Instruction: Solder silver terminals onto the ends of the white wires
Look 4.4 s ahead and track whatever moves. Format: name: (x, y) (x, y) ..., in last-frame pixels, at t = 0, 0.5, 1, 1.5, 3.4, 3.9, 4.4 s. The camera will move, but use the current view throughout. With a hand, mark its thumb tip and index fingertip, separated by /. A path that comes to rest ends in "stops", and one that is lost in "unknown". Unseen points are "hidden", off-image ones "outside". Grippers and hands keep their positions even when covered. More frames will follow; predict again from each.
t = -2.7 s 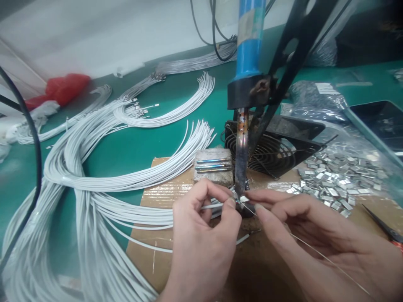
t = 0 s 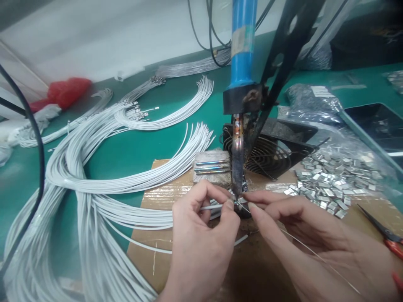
smartphone in teal case: (375, 131) (375, 131) (375, 131) (375, 131) (394, 141) (395, 132) hidden
right hand: (250, 210)/(257, 222) (250, 208)/(257, 221) (250, 212)/(256, 221) (251, 208)/(253, 221) (399, 105)/(398, 107) outside/(394, 99) unknown

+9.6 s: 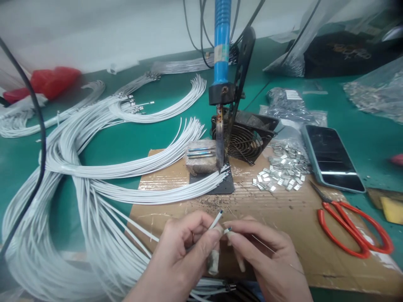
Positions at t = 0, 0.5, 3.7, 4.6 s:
red-handled scissors: (346, 223) (346, 223) (271, 255) (270, 265)
single white wire: (214, 223) (209, 222) (218, 228) (224, 243)
thin solder wire: (269, 249) hidden (319, 288) hidden
left hand: (227, 224)/(219, 250) (226, 222)/(212, 246) (229, 226)/(231, 242) (239, 240)/(234, 249)
right hand: (226, 233)/(226, 232) (258, 212)/(252, 214) (250, 240)/(270, 267) (247, 253)/(269, 280)

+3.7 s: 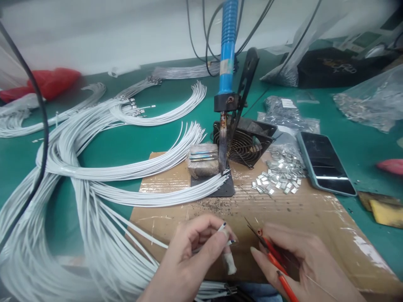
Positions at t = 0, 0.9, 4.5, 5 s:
red-handled scissors: (272, 256) (271, 266) hidden hidden
single white wire: (221, 229) (228, 244) hidden hidden
left hand: (232, 227)/(234, 243) (243, 240)/(237, 250) (172, 213)/(176, 212) (175, 218)/(177, 221)
right hand: (252, 242)/(271, 268) (249, 255)/(270, 281) unknown

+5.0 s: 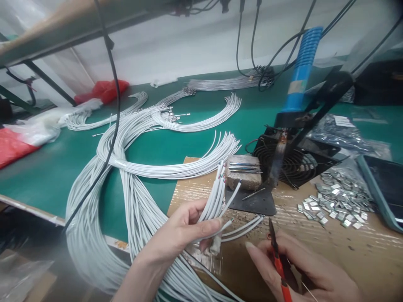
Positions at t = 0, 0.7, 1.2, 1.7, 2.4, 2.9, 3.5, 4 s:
red-handled scissors: hidden (263, 267) (262, 262) (275, 261) (308, 257) (314, 274) (298, 278) (262, 270)
bundle of white wires: (212, 208) (208, 206) (210, 205) (214, 210) (219, 231) (216, 221) (215, 221) (201, 220)
thin solder wire: hidden (302, 298) outside (305, 294) hidden hidden hidden outside
left hand: (230, 225)/(224, 228) (234, 222)/(239, 229) (234, 223)/(238, 230) (241, 236)/(233, 240) (245, 260)/(230, 261) (245, 234)/(242, 234) (246, 228)/(241, 237) (230, 224)/(235, 235)

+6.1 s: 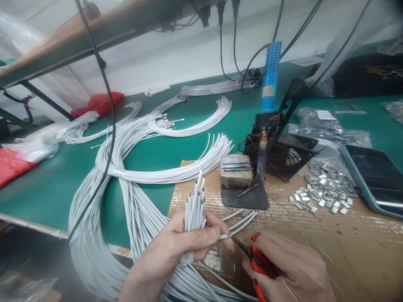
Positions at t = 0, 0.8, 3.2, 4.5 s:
bundle of white wires: (195, 216) (195, 218) (201, 217) (201, 207)
left hand: (225, 228)/(229, 237) (226, 231)/(228, 238) (227, 221)/(226, 225) (224, 212)/(211, 222)

